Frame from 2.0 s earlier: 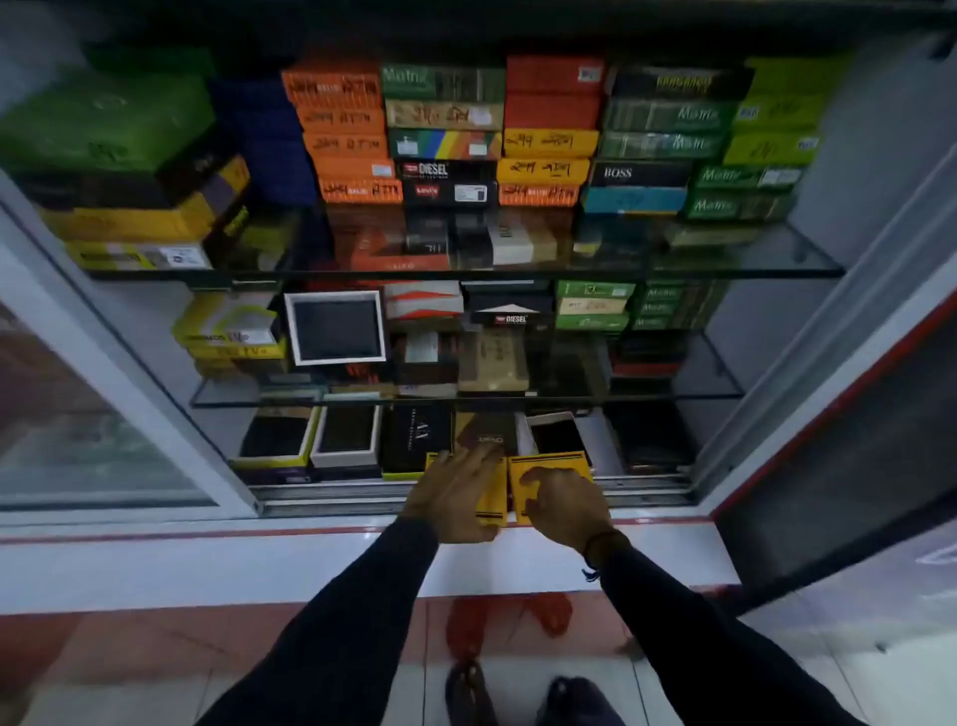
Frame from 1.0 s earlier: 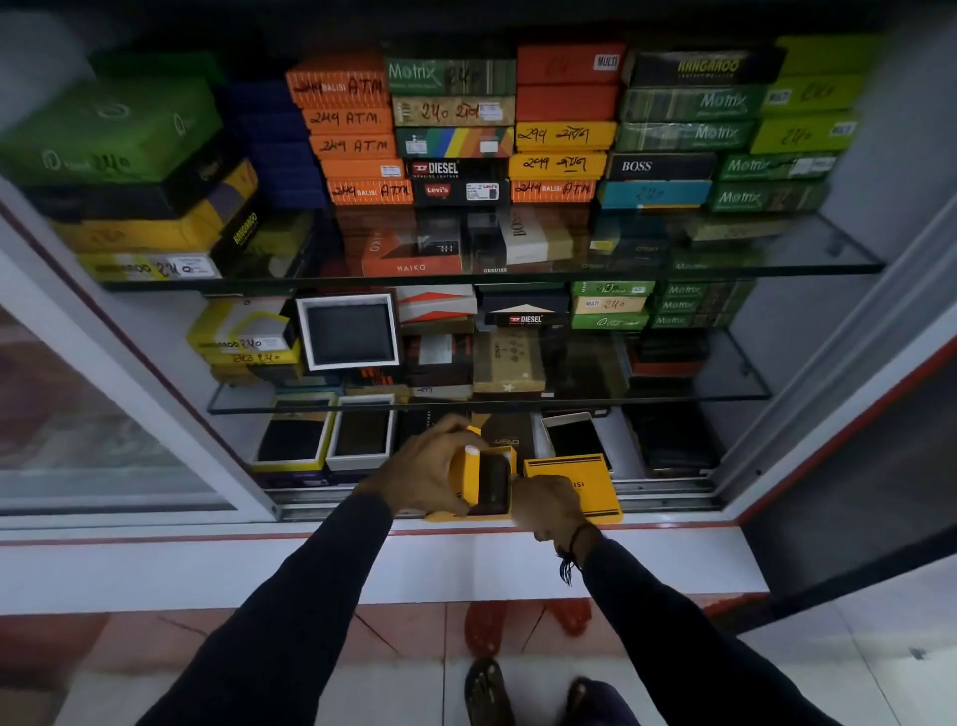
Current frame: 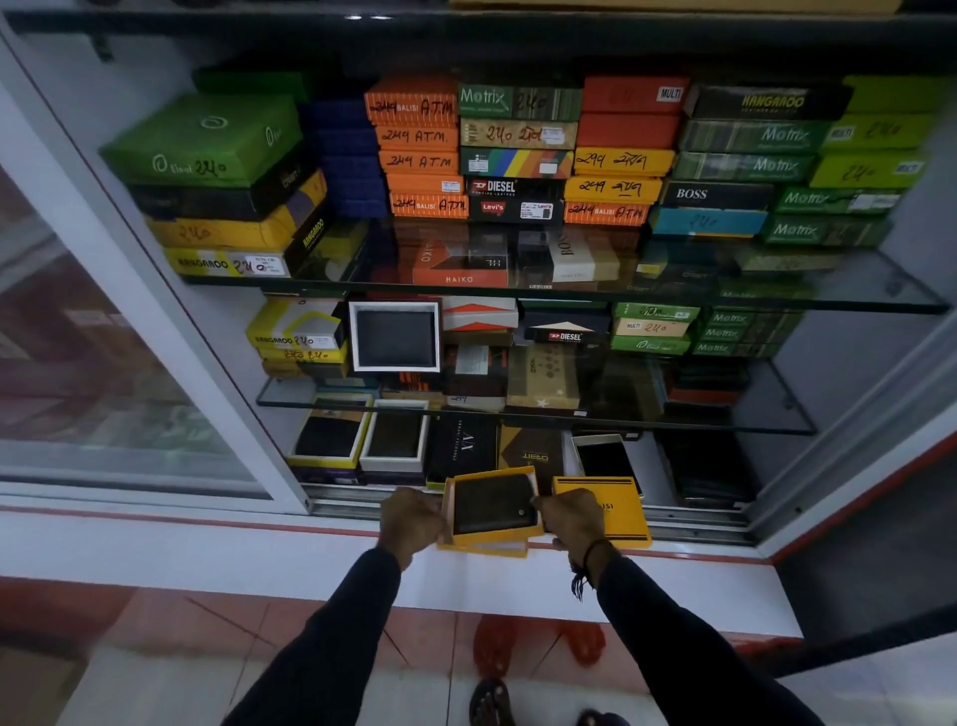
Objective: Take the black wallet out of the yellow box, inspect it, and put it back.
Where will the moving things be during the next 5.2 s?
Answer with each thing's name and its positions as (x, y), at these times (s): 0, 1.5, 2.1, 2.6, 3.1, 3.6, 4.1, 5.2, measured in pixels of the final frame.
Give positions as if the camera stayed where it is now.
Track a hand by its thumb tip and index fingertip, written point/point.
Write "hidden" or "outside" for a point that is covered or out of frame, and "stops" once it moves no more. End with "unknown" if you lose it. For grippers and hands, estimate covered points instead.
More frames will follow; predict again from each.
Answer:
black zip wallet: (493, 503) (511, 499) (524, 491) (507, 476) (515, 487) (547, 488) (520, 493) (500, 506)
yellow box tray: (493, 506) (502, 527) (507, 524) (507, 524) (507, 524) (507, 524) (507, 524) (500, 507)
left hand: (448, 531)/(447, 525) (481, 538)/(480, 477) (479, 498)/(499, 481) (482, 497)/(475, 480) (481, 499)/(483, 479) (511, 514)/(517, 466) (483, 508)/(493, 484) (475, 496)/(470, 509)
right hand: (534, 498)/(541, 509) (531, 470)/(534, 472) (536, 483)/(515, 481) (535, 488)/(557, 472) (582, 486)/(603, 463) (563, 462)/(551, 473) (554, 511)/(552, 494) (517, 497)/(532, 492)

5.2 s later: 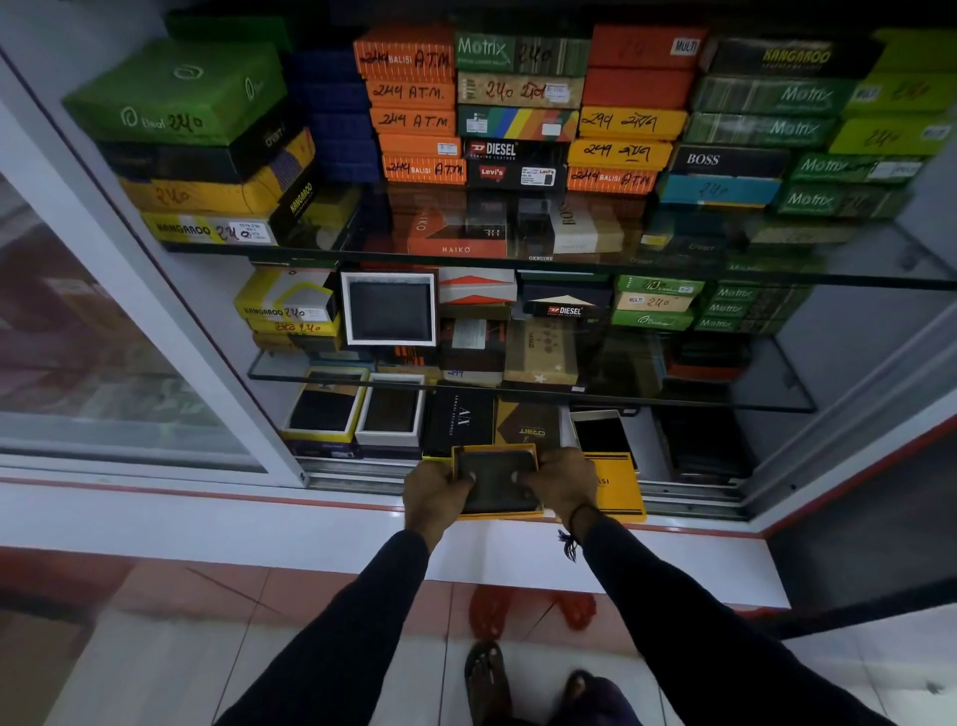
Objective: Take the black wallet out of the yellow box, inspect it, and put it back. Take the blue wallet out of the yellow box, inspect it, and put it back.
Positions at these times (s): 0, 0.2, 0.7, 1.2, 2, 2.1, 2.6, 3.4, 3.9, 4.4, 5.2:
black zip wallet: (496, 481) (502, 452) (533, 323) (533, 313) stops
blue zip wallet: hidden hidden hidden hidden hidden hidden (586, 492) (522, 484) (517, 488) (522, 482) (533, 465)
yellow box tray: (496, 482) (502, 453) (533, 320) (534, 312) stops
yellow box tray: hidden hidden hidden hidden hidden hidden (591, 493) (523, 487) (521, 491) (524, 498) (528, 510)
yellow Balisi box lid: (604, 486) (604, 486) (604, 486) (604, 486) (595, 482) (593, 484) (566, 451) (513, 515) hidden hidden hidden
left hand: (471, 471)/(466, 484) (474, 446)/(469, 438) (504, 322)/(494, 314) (495, 309)/(483, 303) (612, 538)/(622, 457) (613, 538)/(629, 455) (553, 486)/(573, 433) (465, 479)/(467, 483) (494, 540)/(486, 476) (497, 533)/(501, 464) (494, 472)/(513, 464)
right hand: (514, 472)/(528, 468) (529, 450)/(547, 445) (560, 317)/(578, 304) (576, 316)/(587, 306) (639, 506)/(635, 517) (650, 512)/(633, 518) (622, 523)/(629, 522) (562, 495)/(567, 501) (533, 489)/(544, 474) (537, 461)/(549, 453) (537, 480)/(519, 464)

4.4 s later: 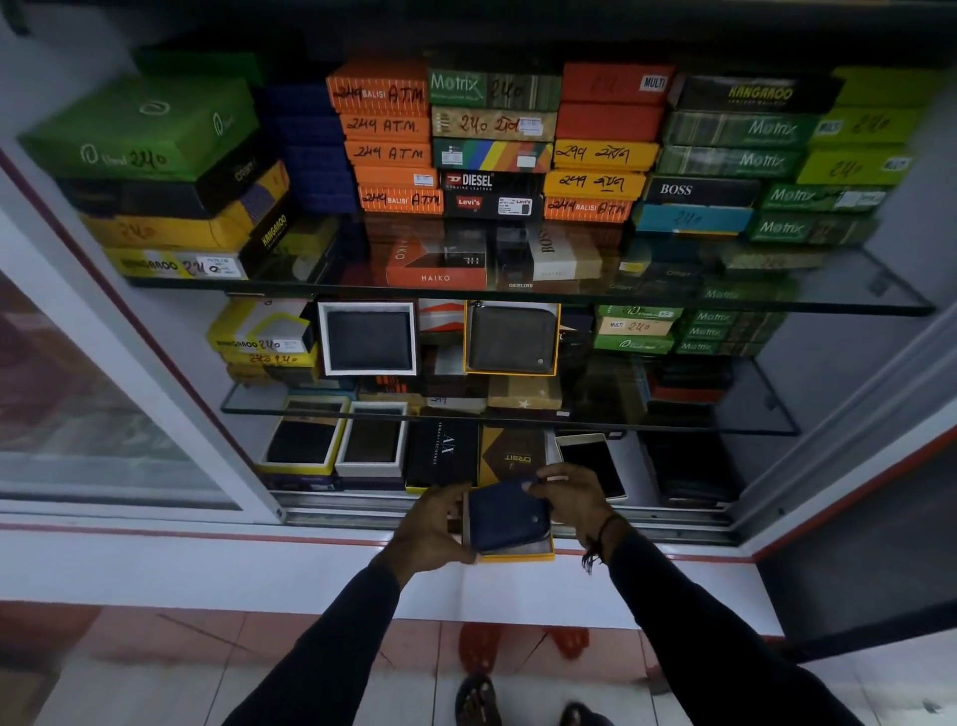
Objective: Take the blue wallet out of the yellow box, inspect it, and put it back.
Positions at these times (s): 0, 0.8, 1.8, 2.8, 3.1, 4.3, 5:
blue zip wallet: (507, 513) (517, 497) (509, 492) (540, 517) (523, 514) (507, 525) (649, 365)
yellow box tray: (508, 531) (512, 548) (512, 548) (512, 548) (512, 548) (508, 529) (663, 365)
left hand: (483, 568)/(485, 495) (477, 507)/(497, 496) (483, 513)/(476, 501) (495, 540)/(501, 486) (492, 562)/(489, 477) (487, 515)/(477, 527) (618, 363)/(603, 355)
right hand: (522, 490)/(535, 482) (522, 512)/(503, 496) (540, 509)/(574, 502) (566, 476)/(543, 491) (548, 510)/(541, 492) (528, 519)/(542, 523) (672, 373)/(700, 373)

